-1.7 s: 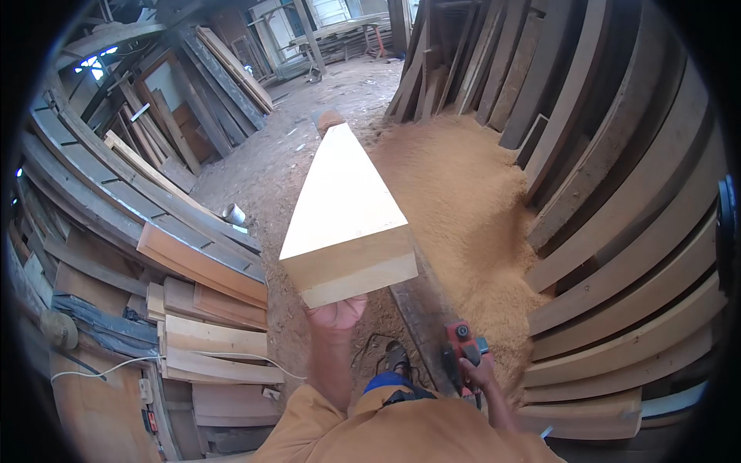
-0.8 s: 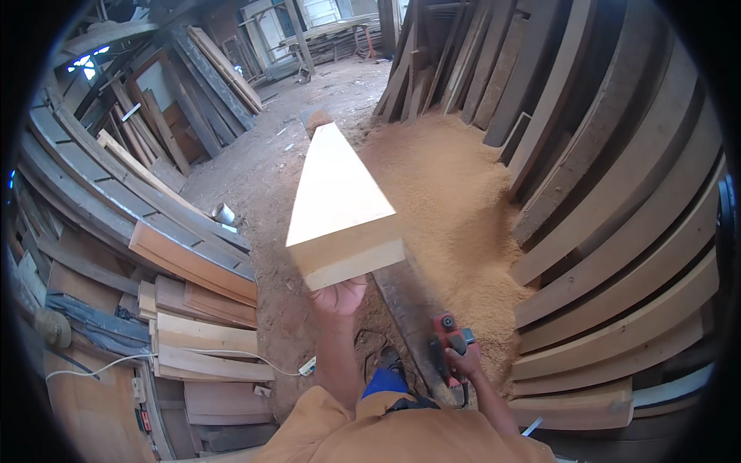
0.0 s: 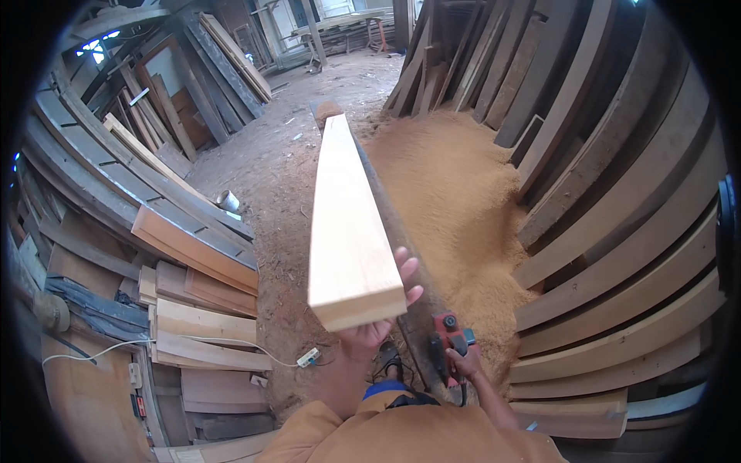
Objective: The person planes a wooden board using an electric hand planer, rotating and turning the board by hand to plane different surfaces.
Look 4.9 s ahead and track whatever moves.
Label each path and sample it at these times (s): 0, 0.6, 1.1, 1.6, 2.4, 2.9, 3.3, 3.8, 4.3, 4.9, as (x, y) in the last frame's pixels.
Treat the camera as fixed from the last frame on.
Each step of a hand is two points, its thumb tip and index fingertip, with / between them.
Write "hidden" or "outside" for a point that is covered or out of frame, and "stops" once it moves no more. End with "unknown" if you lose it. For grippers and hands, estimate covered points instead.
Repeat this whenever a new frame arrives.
long pale wooden board: (348, 220) (352, 230) (354, 232) (363, 230) (362, 228) (352, 217) (356, 205) (362, 200) (359, 198) (372, 193)
red electric hand planer: (452, 345) (450, 345) (452, 346) (454, 347) (458, 357) stops
left hand: (314, 279)/(372, 243) (343, 332)/(385, 318) (350, 335)/(387, 318) (363, 338)/(381, 330) (385, 335)/(363, 320) (330, 340)/(313, 326) (305, 313)/(285, 293) (316, 264)/(303, 247) (358, 210)/(347, 198) (381, 198)/(374, 182)
right hand: (447, 351)/(452, 358) (447, 352)/(451, 360) (448, 352)/(452, 359) (450, 356)/(453, 361) (453, 368)/(458, 373) (455, 364)/(461, 361) (475, 334)/(481, 337) (472, 333)/(479, 338) (473, 322)/(478, 329) (484, 332)/(488, 340)

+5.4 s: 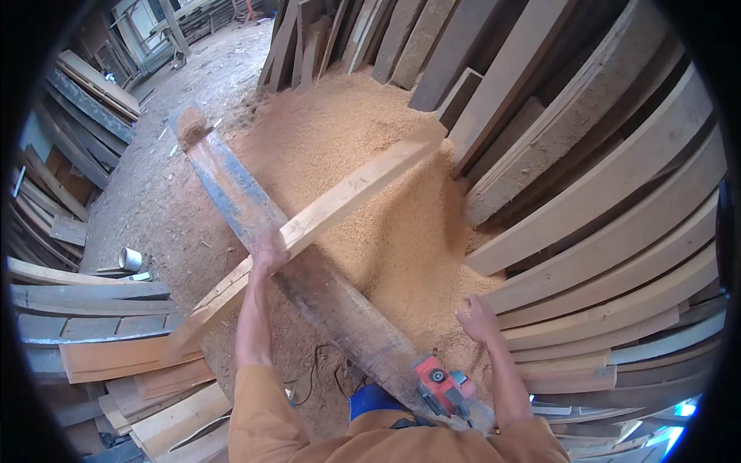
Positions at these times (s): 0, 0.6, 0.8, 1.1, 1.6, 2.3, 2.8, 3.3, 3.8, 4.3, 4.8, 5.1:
long pale wooden board: (287, 240) (309, 261) (314, 269) (311, 270) (311, 235) (326, 286) (322, 315) (308, 308) (278, 342) (212, 368) (225, 366) (309, 339)
left hand: (287, 253)/(276, 229) (300, 272)/(308, 248) (302, 277)/(311, 252) (326, 290)/(300, 274) (383, 313)/(351, 298) (426, 382)/(420, 366) outside outside outside outside outside (362, 450)/(377, 425)
right hand: (458, 314)/(467, 298) (478, 297)/(493, 263) (469, 322)/(484, 295) (461, 349)/(476, 326) (458, 341)/(468, 327) (456, 380)/(441, 367) outside outside outside (446, 406)/(455, 383) (447, 406)/(446, 393) (458, 410)/(456, 396)

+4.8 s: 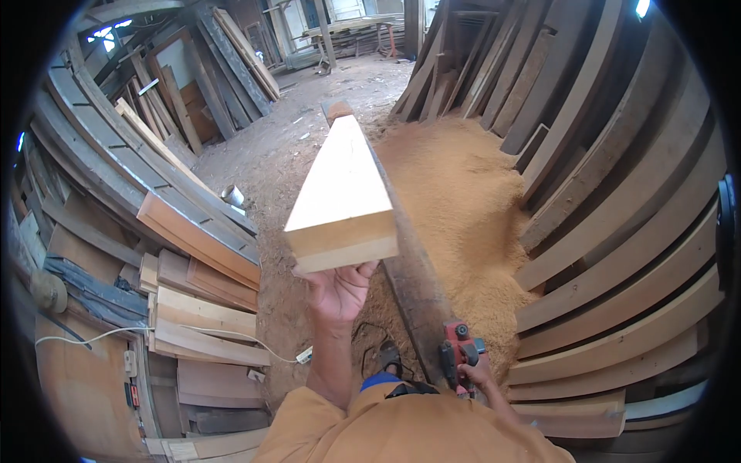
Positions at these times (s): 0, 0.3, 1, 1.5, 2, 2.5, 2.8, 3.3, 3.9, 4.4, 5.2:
long pale wooden board: (343, 191) (385, 239) (393, 235) stops
red electric hand planer: (462, 357) (471, 358) (438, 345) (406, 289) (379, 213) (417, 320) (420, 335) (379, 217) (422, 302) (409, 268) (415, 300)
black power cord: (366, 335) (366, 335) (366, 345) (368, 350) (372, 346) (366, 361) (365, 360) (366, 343) (366, 357) stops
left hand: (302, 274)/(324, 222) (386, 311)/(405, 307) (414, 358)/(414, 353) (421, 388)/(423, 378) (386, 347)/(382, 348) (380, 388)/(376, 387) (382, 387)/(379, 385) (381, 353)/(377, 357) (373, 379)/(370, 379) (378, 371)/(376, 372) (376, 384)/(372, 383)
right hand: (459, 366)/(463, 358) (469, 359)/(472, 348) (444, 346)/(441, 348) (404, 283)/(407, 289) (376, 199)/(378, 213) (418, 322)/(421, 320) (420, 338)/(423, 338) (374, 202)/(379, 217) (426, 301)/(426, 300) (408, 259)/(411, 264) (416, 297)/(420, 293)

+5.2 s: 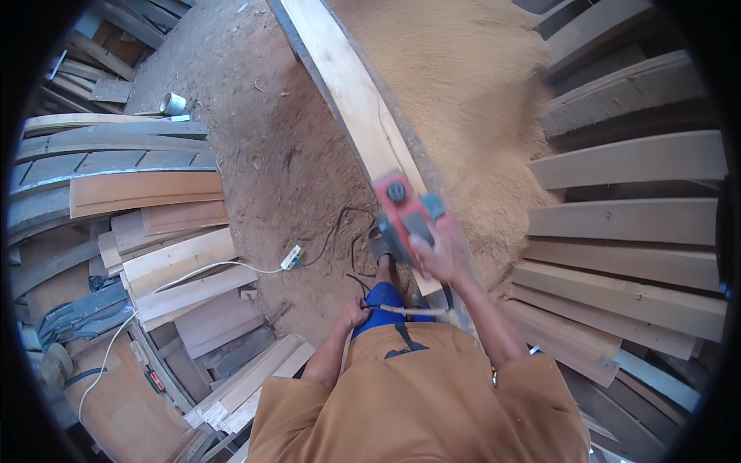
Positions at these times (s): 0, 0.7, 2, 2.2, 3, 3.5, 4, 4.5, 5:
long pale wooden board: (367, 122) (367, 122) (367, 122) (367, 122) (360, 107) (353, 131) (345, 136) (346, 135) (345, 127)
red electric hand planer: (408, 222) (393, 213) (445, 266) (408, 190) (504, 283) (500, 330) (477, 313) stops
left hand: (369, 310)/(364, 308) (371, 306)/(366, 305) (383, 305)/(379, 297) (374, 292)/(367, 283) (445, 246)/(435, 222) (415, 288)/(399, 263) (394, 296)/(381, 286) (389, 311)/(359, 294) (385, 294)/(379, 269)
right hand: (411, 239)/(415, 220) (391, 229)/(398, 220) (447, 292)/(447, 274) (406, 199)/(415, 187) (508, 280)/(502, 281) (496, 327)/(496, 314) (474, 317)/(474, 302) (479, 321)/(480, 318) (479, 325)/(481, 326)

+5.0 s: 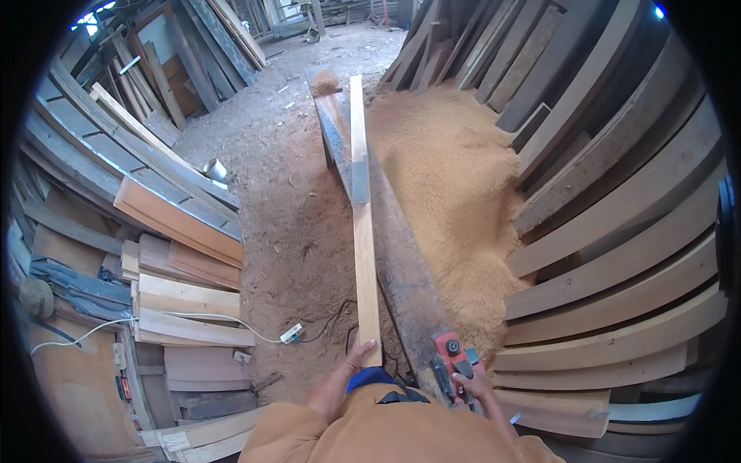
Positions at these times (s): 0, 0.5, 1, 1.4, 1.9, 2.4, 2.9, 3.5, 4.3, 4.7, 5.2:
long pale wooden board: (362, 218) (368, 215) (400, 196) (385, 181) (370, 174) (365, 171) (369, 177) (367, 200) (347, 213) (348, 218) (374, 224)
left hand: (375, 343)/(372, 329) (404, 335)/(407, 325) (393, 251)/(441, 241) (373, 233)/(411, 214) (365, 230)/(400, 207) (350, 231)/(388, 203) (354, 236)/(387, 209) (351, 270)/(383, 242) (350, 340)/(348, 341) (366, 341)/(366, 343) (392, 312)/(397, 316)
right hand: (454, 376)/(457, 381) (452, 371)/(473, 347) (426, 305)/(478, 253) (406, 286)/(461, 229) (394, 280)/(454, 220) (384, 285)/(449, 218) (382, 287)/(442, 220) (375, 309)/(430, 248) (358, 353)/(369, 355) (379, 347)/(390, 351) (457, 370)/(470, 357)

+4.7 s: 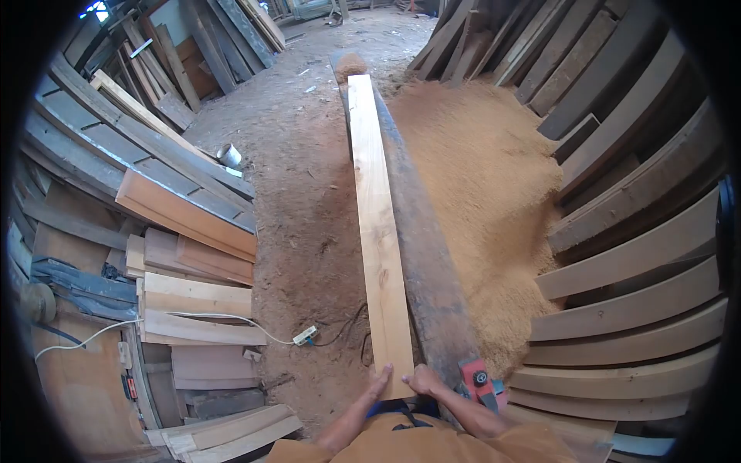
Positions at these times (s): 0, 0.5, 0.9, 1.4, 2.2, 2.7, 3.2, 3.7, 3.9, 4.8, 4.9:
long pale wooden board: (379, 231) (407, 242) (422, 246) (434, 244) (426, 237) stops
red electric hand planer: (482, 389) (477, 393) (473, 413) stops
black power cord: (350, 322) (350, 322) (350, 322) (391, 340) (382, 335) (370, 343) stops
left hand: (388, 363)/(387, 362) (421, 339)/(424, 341) (436, 341)/(435, 347) (405, 377)/(396, 382) (401, 374)/(394, 377) (396, 378)/(392, 382) (388, 380)/(385, 384) (391, 378)/(388, 381) (387, 377)/(385, 381) (394, 376)/(391, 381) (397, 375)/(392, 380)
right hand: (403, 374)/(413, 376) (482, 404)/(496, 389) (477, 433)/(481, 424) (468, 376)/(495, 348) (443, 369)/(477, 332) (455, 356)/(486, 322) (439, 367)/(470, 330) stops

